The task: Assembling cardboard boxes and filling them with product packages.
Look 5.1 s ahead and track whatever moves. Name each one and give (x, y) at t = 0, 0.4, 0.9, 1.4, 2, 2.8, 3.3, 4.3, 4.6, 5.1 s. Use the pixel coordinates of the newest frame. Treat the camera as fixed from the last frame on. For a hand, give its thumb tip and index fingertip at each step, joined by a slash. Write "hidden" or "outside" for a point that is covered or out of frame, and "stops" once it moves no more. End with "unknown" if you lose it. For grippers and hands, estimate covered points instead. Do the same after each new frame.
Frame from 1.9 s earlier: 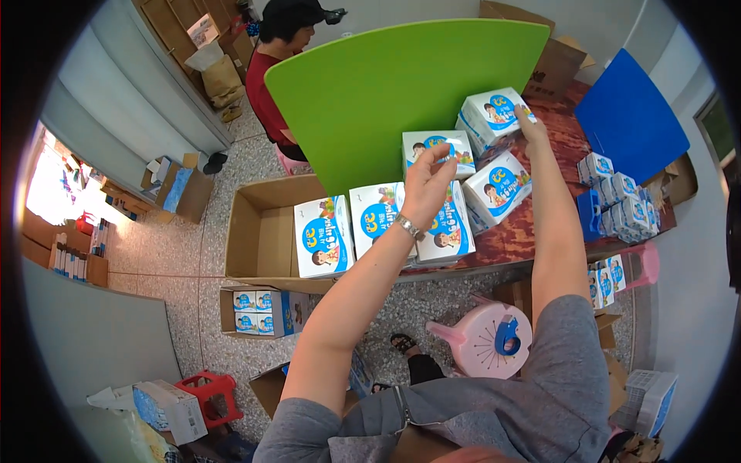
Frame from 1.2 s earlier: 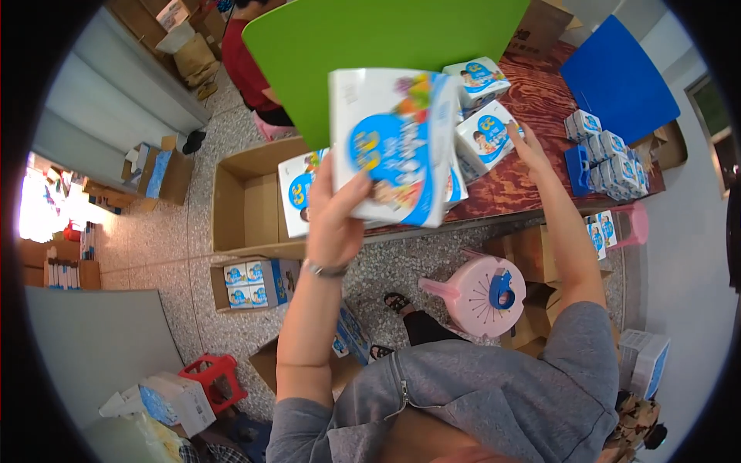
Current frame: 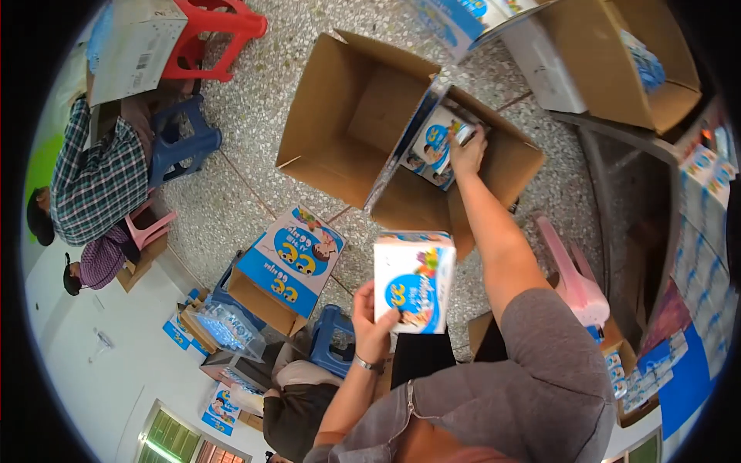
white and blue tissue pack: (412, 284) (441, 232) (472, 157) (471, 145) (467, 145) (477, 137) stops
white and blue tissue pack: (439, 144) (470, 124) (445, 119) stops
left hand: (395, 310)/(377, 282) (420, 259)/(402, 233) (449, 154)/(453, 161) (452, 138)/(448, 141) (468, 145)/(432, 152) unknown
right hand: (450, 135)/(481, 125) (458, 114)/(476, 114) (530, 204)/(528, 182) (515, 220)/(516, 200) (498, 242)/(496, 220) unknown

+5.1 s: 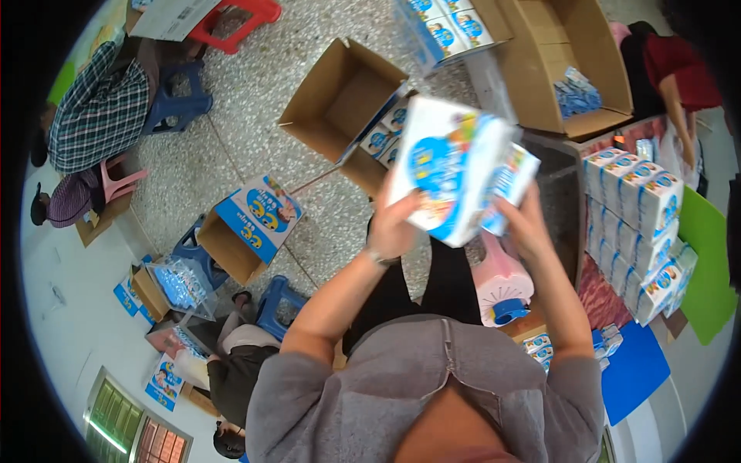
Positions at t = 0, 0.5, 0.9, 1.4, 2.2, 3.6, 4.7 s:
white and blue tissue pack: (446, 168) (337, 227) (356, 213) (395, 167) (402, 167) (406, 160) (406, 160)
white and blue tissue pack: (509, 185) (394, 151) (385, 149) stops
white and blue tissue pack: hidden hidden hidden hidden hidden (657, 200) (629, 222)
left hand: (416, 201)/(421, 164) (317, 238)/(320, 226) (341, 220)/(339, 207) (388, 176)/(373, 167) (394, 169)/(384, 159) (441, 151)/(443, 135) (627, 253)/(631, 220)
right hand: (500, 201)/(518, 169) (387, 152)/(400, 150) (378, 152)/(402, 152) (434, 170)/(444, 153) (438, 204)/(440, 189) (552, 274)/(560, 258) (664, 277)/(693, 259)

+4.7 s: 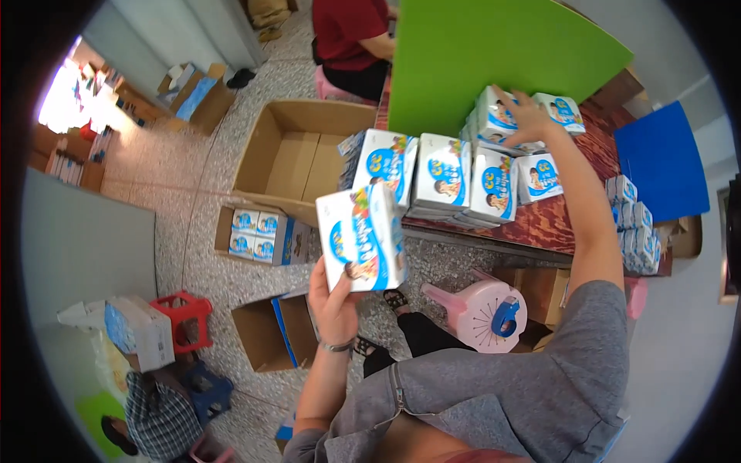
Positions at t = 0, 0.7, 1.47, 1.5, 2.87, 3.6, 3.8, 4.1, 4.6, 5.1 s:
white and blue tissue pack: (360, 237) (317, 382) (312, 334) (314, 329) (327, 303) (332, 293) stops
white and blue tissue pack: (500, 115) (304, 330) (311, 303) stops
left hand: (344, 278)/(332, 255) (329, 396)/(321, 392) (322, 344)/(316, 342) (322, 339)/(318, 336) (326, 310)/(333, 308) (345, 295)/(339, 304) (344, 311)/(338, 316) (315, 319)/(307, 316) (416, 249)/(417, 234) (536, 140)/(526, 130)
right hand: (508, 143)/(496, 87) (322, 324)/(290, 327) (311, 311)/(300, 307) (313, 310)/(302, 306) (349, 307)/(350, 303) (343, 329)/(331, 324) (357, 337)/(341, 332) (430, 264)/(425, 247) (554, 125)/(587, 116) (553, 139)/(566, 124)

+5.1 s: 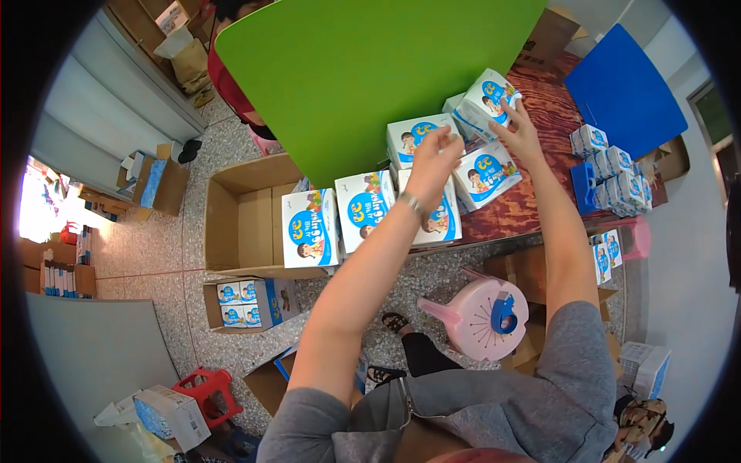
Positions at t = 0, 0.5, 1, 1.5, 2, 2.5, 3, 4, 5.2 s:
white and blue tissue pack: (491, 101) (513, 103) (499, 191) (368, 289) (287, 413) (328, 444) (343, 431) (343, 367) (354, 355)
white and blue tissue pack: (486, 174) (486, 174) (486, 174) (486, 174) (522, 219) (327, 384) (336, 365) (330, 373) (330, 373)
left hand: (464, 143)/(453, 131) (507, 104)/(483, 94) (472, 190)/(474, 151) (329, 287)/(324, 255) (280, 425)/(274, 415) (329, 455)/(328, 452) (338, 444)/(339, 441) (341, 366)/(343, 368) (366, 358)/(346, 362)
right hand: (494, 125)/(505, 102) (511, 142)/(515, 123) (507, 176)/(494, 147) (520, 173)/(536, 168) (523, 217)/(520, 208) (333, 379)/(332, 362) (335, 370)/(341, 356) (336, 369)/(328, 359) (347, 374)/(338, 367)

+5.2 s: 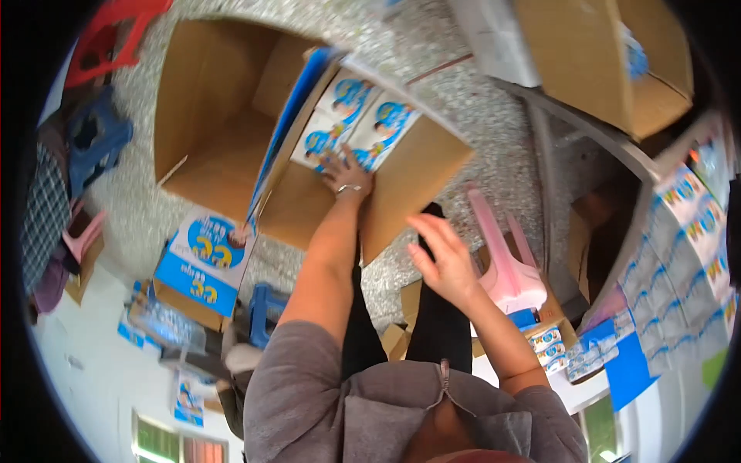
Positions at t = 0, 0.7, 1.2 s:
white and blue tissue pack: (365, 156) (538, 416) (538, 416)
left hand: (370, 173)/(340, 147) (707, 320)/(723, 246) (724, 304)/(726, 252)

